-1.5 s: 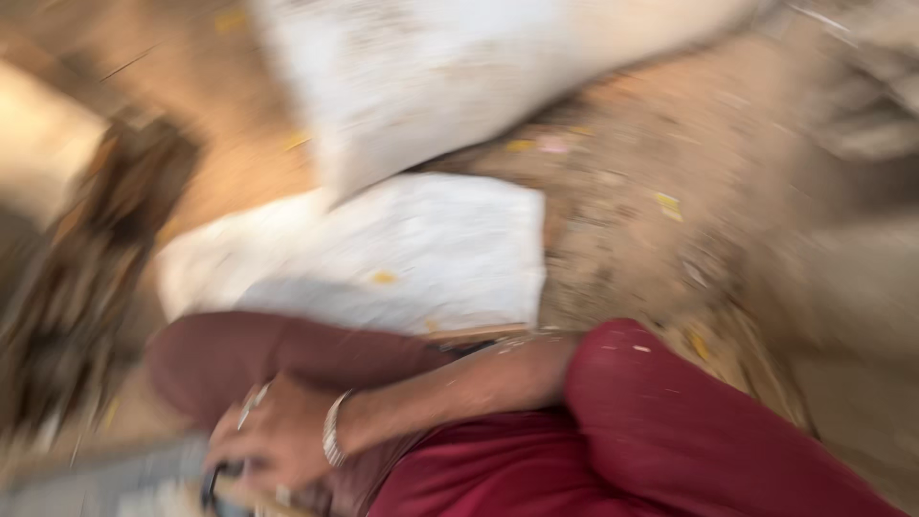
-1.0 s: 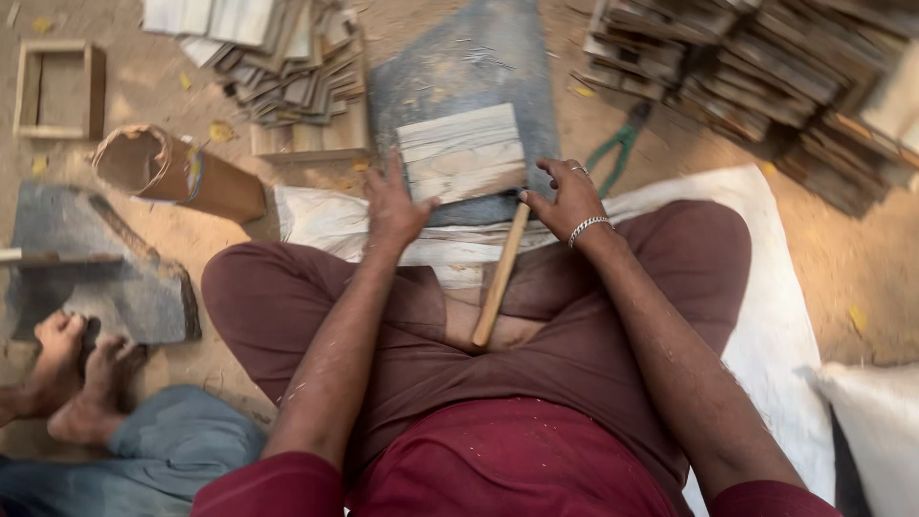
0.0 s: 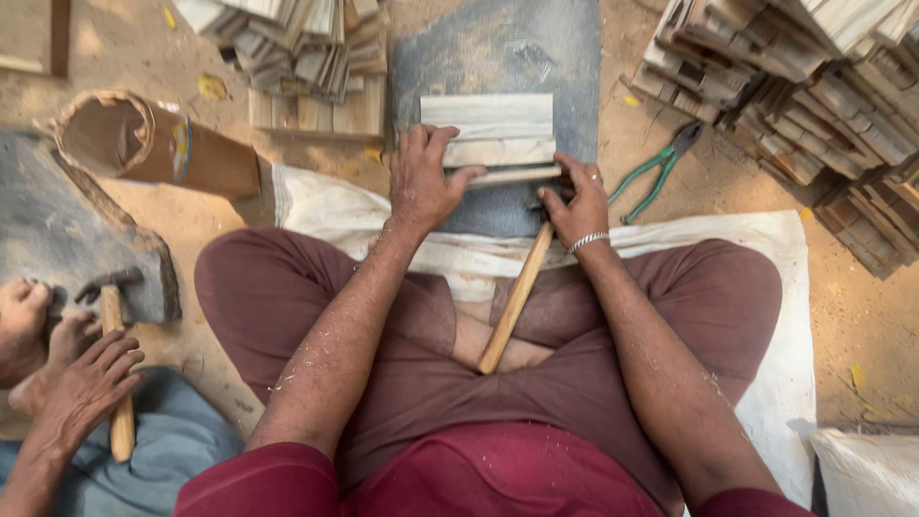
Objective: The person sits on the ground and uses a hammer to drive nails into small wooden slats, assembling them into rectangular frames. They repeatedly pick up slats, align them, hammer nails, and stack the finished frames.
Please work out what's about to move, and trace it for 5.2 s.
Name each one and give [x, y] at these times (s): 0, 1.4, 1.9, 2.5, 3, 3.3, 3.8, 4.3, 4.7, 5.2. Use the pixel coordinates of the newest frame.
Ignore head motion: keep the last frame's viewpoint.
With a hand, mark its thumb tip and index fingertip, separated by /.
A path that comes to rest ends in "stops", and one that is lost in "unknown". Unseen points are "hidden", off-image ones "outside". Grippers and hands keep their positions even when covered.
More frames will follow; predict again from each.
claw hammer with wooden handle: [518, 292] [588, 229] [563, 251] [556, 248] [559, 231] [561, 228] [644, 241] [545, 200] [548, 217] [562, 221]
pale wooden slat with brown streak: [510, 177] [488, 180] [506, 181] [496, 185] [500, 181] [505, 177] [501, 178] [500, 182] [491, 181] [493, 198]
left hand: [475, 171]/[451, 131] [453, 112]/[460, 112] [490, 179]/[487, 181] [487, 182]/[486, 187] [490, 186]/[489, 187] [489, 179]/[487, 183] [485, 188]/[479, 173] [480, 187]/[475, 171] [472, 186]/[471, 174] [484, 215]/[484, 197]
right hand: [544, 193]/[557, 153] [566, 245]/[571, 224] [547, 259]/[560, 256] [546, 262]/[559, 254] [542, 260]/[558, 257] [543, 259]/[557, 256] [586, 254]/[591, 242] [547, 227]/[570, 233] [542, 246]/[560, 241] [547, 231]/[560, 238]

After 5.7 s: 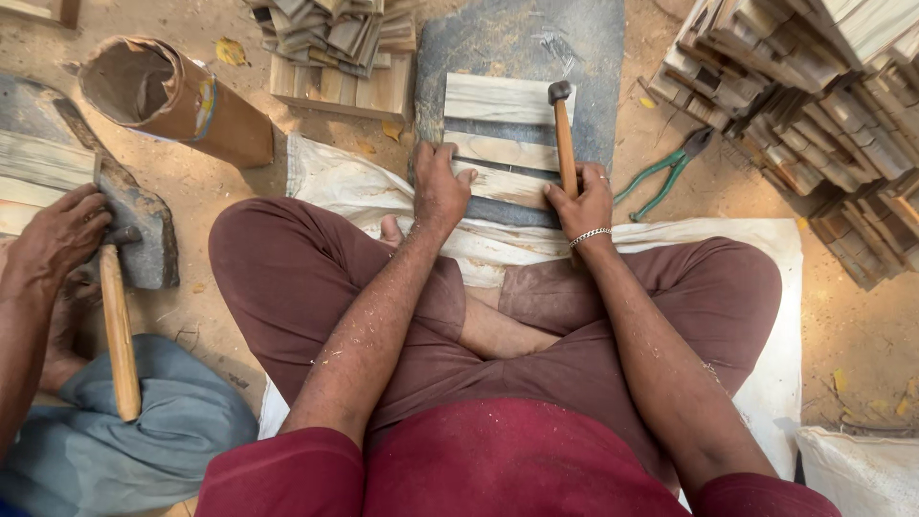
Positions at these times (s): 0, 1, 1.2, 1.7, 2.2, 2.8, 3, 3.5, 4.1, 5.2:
claw hammer with wooden handle: [567, 161] [634, 98] [584, 119] [597, 140] [612, 225] [574, 277] [570, 275] [558, 285] stops
pale wooden slat with brown streak: [505, 185] [517, 191] [516, 189] [511, 202] [524, 160] [519, 149] [521, 153] [514, 177] [523, 158] [524, 130]
narrow pale wooden slat: [503, 151] [505, 153] [502, 151] [502, 166] [525, 187] [524, 177] [523, 173] [522, 160] stops
left hand: [474, 170]/[455, 147] [477, 190]/[497, 172] [477, 187]/[497, 172] [487, 211]/[500, 171] [486, 178]/[481, 160] [465, 165]/[485, 131] [479, 181]/[491, 143] [490, 201]/[470, 157] [476, 167]/[467, 151] [477, 131]/[460, 109]
right hand: [547, 182]/[567, 168] [616, 113]/[621, 112] [601, 129]/[610, 126] [587, 179]/[596, 169] [589, 227]/[600, 201] [551, 262]/[550, 262] [546, 263]/[548, 259] [555, 195]/[582, 155] [558, 162]/[578, 130] [572, 140]/[595, 111]

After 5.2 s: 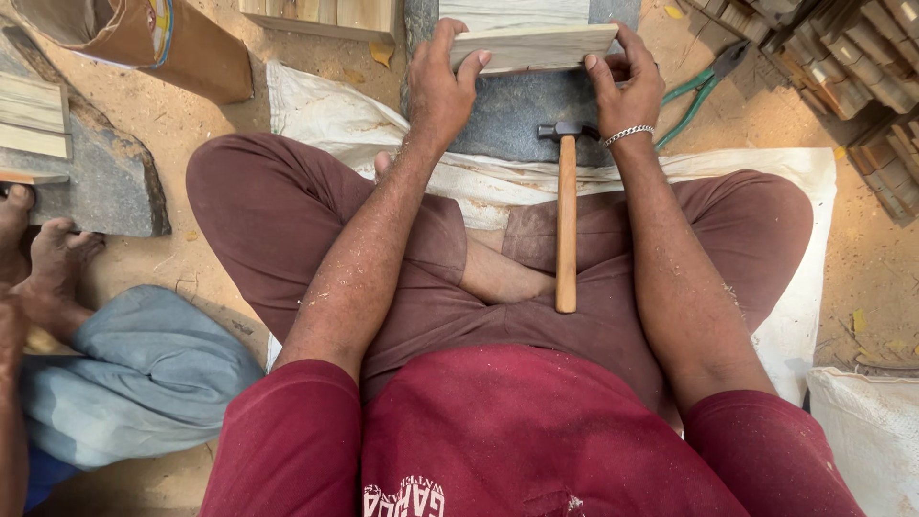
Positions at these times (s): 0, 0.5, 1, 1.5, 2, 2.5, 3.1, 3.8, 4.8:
pale wooden slat with brown streak: [534, 47] [539, 51] [536, 89] [527, 99] [525, 102] [526, 102] [523, 105] [525, 118] [520, 106]
narrow pale wooden slat: [519, 59] [519, 59] [519, 57] [518, 55] [524, 47] [522, 51] [535, 43] [592, 10] [520, 56]
left hand: [483, 52]/[463, 27] [490, 61]/[477, 53] [461, 120]/[494, 67] [501, 123]/[478, 82] [485, 105]/[466, 59] [486, 99]/[465, 70] [483, 58]/[468, 41] [523, 58]/[544, 5] [481, 103]/[456, 71]
right hand: [589, 59]/[616, 23] [600, 61]/[622, 27] [575, 110]/[594, 71] [564, 122]/[587, 86] [559, 115]/[581, 67] [570, 108]/[587, 66] [597, 78]/[620, 42] [542, 141]/[553, 118] [571, 102]/[596, 73]

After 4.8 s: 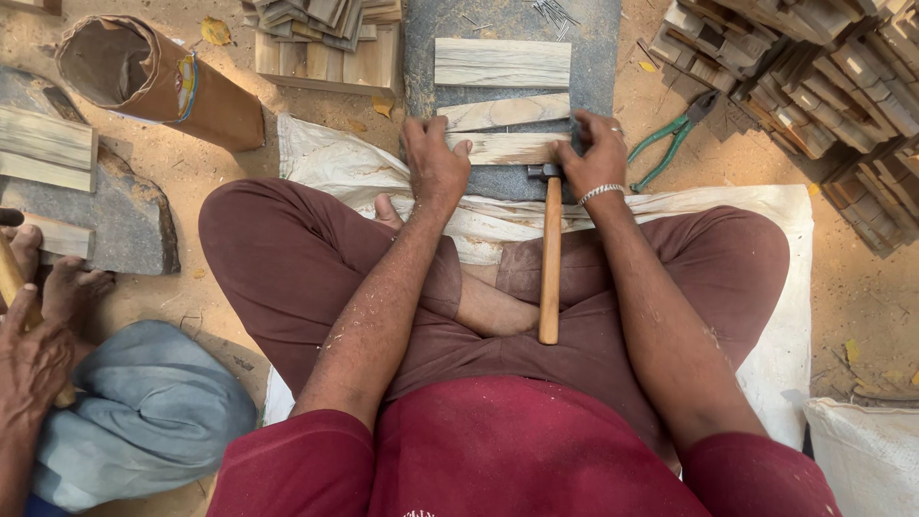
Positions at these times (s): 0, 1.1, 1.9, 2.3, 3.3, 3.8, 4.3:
claw hammer with wooden handle: [550, 251] [544, 62] [552, 136] [597, 183] [551, 105] [657, 124] [601, 193]
pale wooden slat with brown streak: [507, 148] [511, 155] [515, 161] [524, 129] [511, 94] [521, 90] [522, 160]
narrow pale wooden slat: [504, 112] [494, 118] [500, 125] [504, 121] [515, 106] [519, 103] [521, 131]
left hand: [470, 145]/[446, 117] [481, 162]/[484, 131] [489, 179]/[491, 129] [495, 154]/[482, 133] [457, 112]/[470, 99] [461, 121]/[474, 107] [483, 169]/[490, 131]
right hand: [554, 145]/[576, 118] [563, 87]/[565, 58] [556, 167]/[570, 154] [581, 182]/[602, 149] [564, 141]/[574, 82] [569, 164]/[581, 114] [588, 191]/[626, 138]

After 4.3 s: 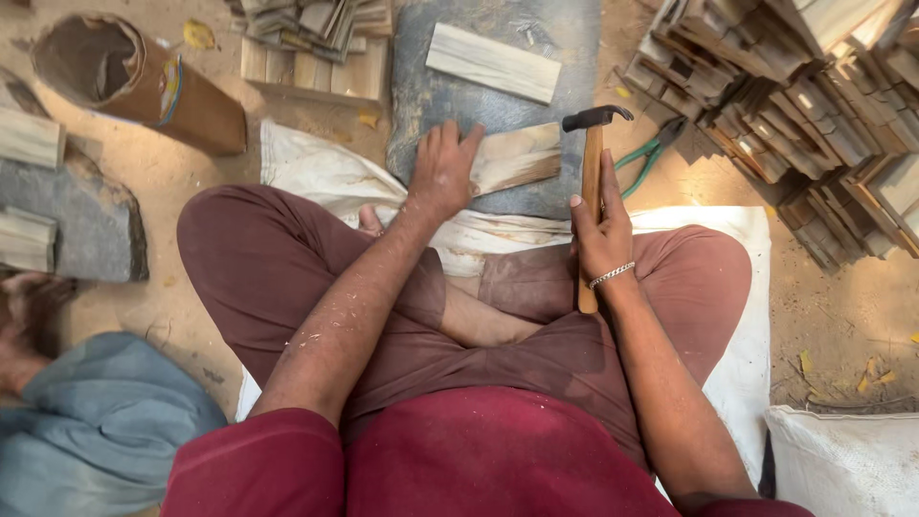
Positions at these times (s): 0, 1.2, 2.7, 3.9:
claw hammer with wooden handle: [590, 201] [567, 184] [567, 187] [571, 193]
pale wooden slat with brown streak: [510, 171] [482, 151] [482, 151] [516, 136]
left hand: [472, 179]/[480, 142] [479, 98]/[482, 88] [480, 41]/[483, 24] [506, 131]/[506, 133]
right hand: [574, 202]/[610, 153] [553, 212]/[580, 157] [553, 214]/[579, 158] [559, 201]/[584, 148]

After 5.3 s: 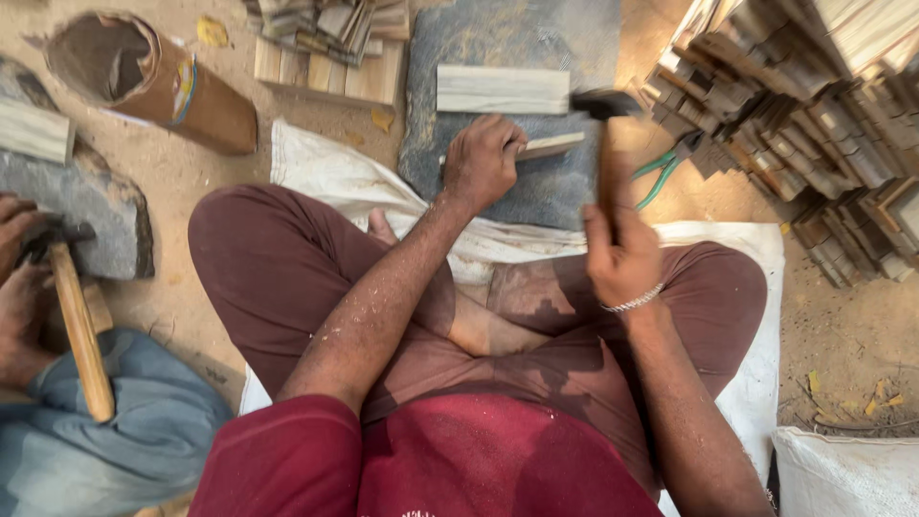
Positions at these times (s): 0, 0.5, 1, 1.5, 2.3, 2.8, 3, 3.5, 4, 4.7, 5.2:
claw hammer with wooden handle: [609, 180] [579, 195] [650, 204] [582, 207] [590, 220] [602, 206] [586, 175] [580, 175] [583, 175] [600, 85] [634, 185]
pale wooden slat with brown streak: [537, 145] [523, 156] [539, 145] [534, 154] [522, 176] [520, 203] [514, 196] [510, 204] [515, 202] [526, 209] [524, 210]
narrow pale wooden slat: [537, 154] [538, 154] [538, 154] [533, 164] [524, 149] [527, 178] [519, 171] [513, 177] [517, 176] [531, 184] [533, 186]
wide grey-grained wooden slat: [503, 89] [503, 89] [503, 89] [503, 89] [503, 89] [518, 133] [520, 128] [517, 137] [521, 136] [521, 140] [536, 147]
left hand: [516, 142]/[514, 142] [489, 169]/[495, 152] [496, 182]/[502, 155] [491, 176]/[501, 152] [507, 198]/[513, 143] [503, 167]/[512, 136] [481, 160]/[468, 130] [476, 166]/[461, 138] [477, 163]/[462, 139] [497, 216]/[512, 162] [481, 231]/[529, 145]
right hand: [586, 207]/[619, 152] [572, 223]/[592, 172] [595, 215]/[636, 167] [564, 211]/[596, 162] [576, 221]/[605, 175] [582, 195]/[596, 185] [566, 177]/[583, 165] [561, 180]/[584, 160] [562, 180]/[588, 160] [615, 90]/[615, 74] [614, 181]/[624, 171]

